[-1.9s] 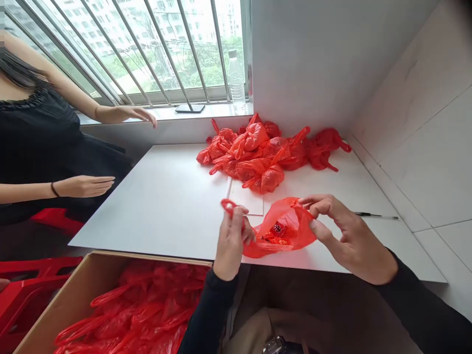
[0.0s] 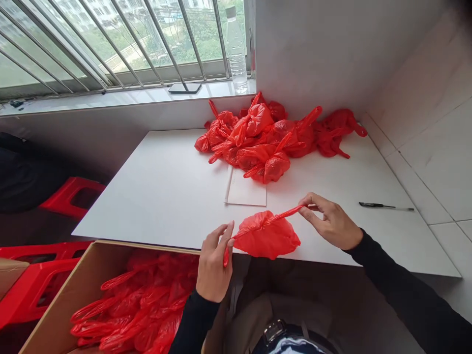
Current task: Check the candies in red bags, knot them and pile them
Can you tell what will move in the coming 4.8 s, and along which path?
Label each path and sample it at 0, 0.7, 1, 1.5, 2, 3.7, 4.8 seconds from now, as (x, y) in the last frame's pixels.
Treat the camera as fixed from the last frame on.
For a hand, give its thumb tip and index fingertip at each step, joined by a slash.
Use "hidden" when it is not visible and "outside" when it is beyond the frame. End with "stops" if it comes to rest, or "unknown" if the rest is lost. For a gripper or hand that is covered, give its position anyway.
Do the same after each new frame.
red plastic candy bag: (267, 236) (270, 240) (245, 253) (193, 333) (200, 326) hidden hidden
left hand: (239, 238)/(243, 218) (256, 240)/(248, 222) (239, 258)/(239, 250) (178, 308)/(176, 308) (203, 312)/(196, 301) unknown
right hand: (293, 210)/(294, 213) (277, 237)/(276, 227) (256, 284)/(250, 278) (254, 293)/(239, 282) (256, 282)/(245, 272) (269, 155)/(269, 147) (291, 136)/(296, 138)

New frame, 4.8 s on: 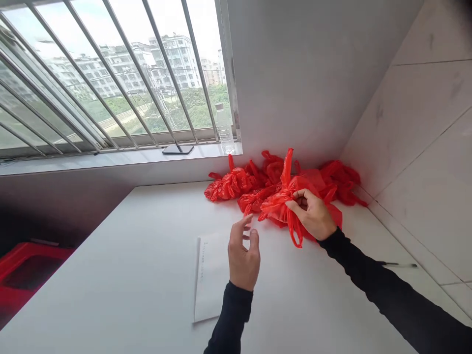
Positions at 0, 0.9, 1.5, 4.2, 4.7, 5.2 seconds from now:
red plastic candy bag: (284, 208) (304, 318) (306, 326) (280, 333) (282, 334) (282, 324)
left hand: (253, 231)/(253, 217) (267, 306)/(271, 305) (244, 314)/(244, 304) (242, 352)/(248, 326) (240, 346)/(246, 333) unknown
right hand: (287, 203)/(291, 202) (323, 290)/(321, 289) (370, 301)/(372, 288) (300, 326)/(282, 307) (300, 314)/(289, 303) (301, 322)/(290, 297)

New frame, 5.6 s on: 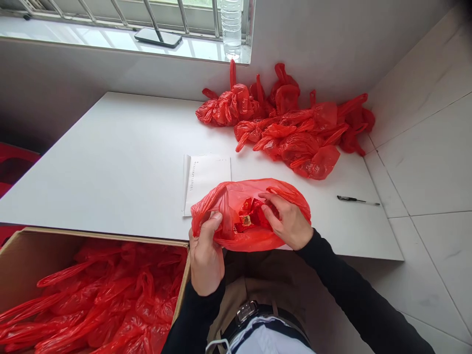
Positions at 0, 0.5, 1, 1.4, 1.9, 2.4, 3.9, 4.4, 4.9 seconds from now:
red plastic candy bag: (251, 214) (246, 217) (270, 225) (275, 224) (289, 236) (299, 231) (287, 244) (280, 250) (275, 248)
left hand: (221, 213)/(219, 206) (214, 213)/(214, 208) (236, 230)/(238, 218) (250, 235)/(249, 223) (253, 205)/(253, 218) (287, 204)/(285, 186) (280, 233)/(290, 219) (269, 244)/(264, 212) (229, 250)/(246, 243)
right hand: (262, 206)/(257, 194) (256, 207)/(253, 207) unknown

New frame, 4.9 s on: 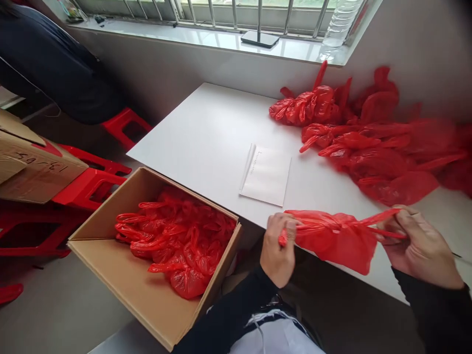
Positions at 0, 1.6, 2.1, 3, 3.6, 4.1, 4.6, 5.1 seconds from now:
red plastic candy bag: (402, 187) (402, 187) (359, 183) (347, 204) (360, 197) (339, 200) (338, 219) (352, 214)

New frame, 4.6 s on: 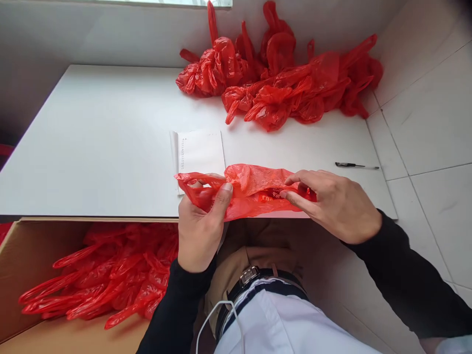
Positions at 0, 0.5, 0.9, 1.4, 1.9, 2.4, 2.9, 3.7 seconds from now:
red plastic candy bag: (257, 194) (267, 183) (257, 184) (264, 188) (266, 173) (261, 178) (249, 191) (255, 194)
left hand: (231, 185)/(225, 181) (244, 199)/(234, 195) (212, 164)/(219, 176) (205, 170)/(229, 168) (185, 133)/(207, 148) (256, 157)/(257, 160) (245, 153)/(262, 178) (233, 186)/(248, 157)
right hand: (290, 189)/(293, 189) (302, 166)/(302, 163) (307, 179)/(306, 162) (330, 183)/(335, 172) (331, 145)/(330, 139) (262, 166)/(247, 155) (269, 155)/(263, 159) (248, 167)/(244, 170)

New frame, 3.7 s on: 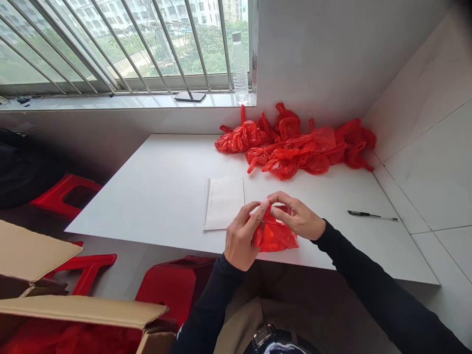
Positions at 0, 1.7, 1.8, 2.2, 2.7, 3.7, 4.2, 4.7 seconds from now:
red plastic candy bag: (284, 167) (284, 167) (284, 167) (284, 167) (284, 167) (284, 167) (284, 167) (277, 187)
brown cardboard box with printed characters: hidden outside outside outside outside (138, 263) stops

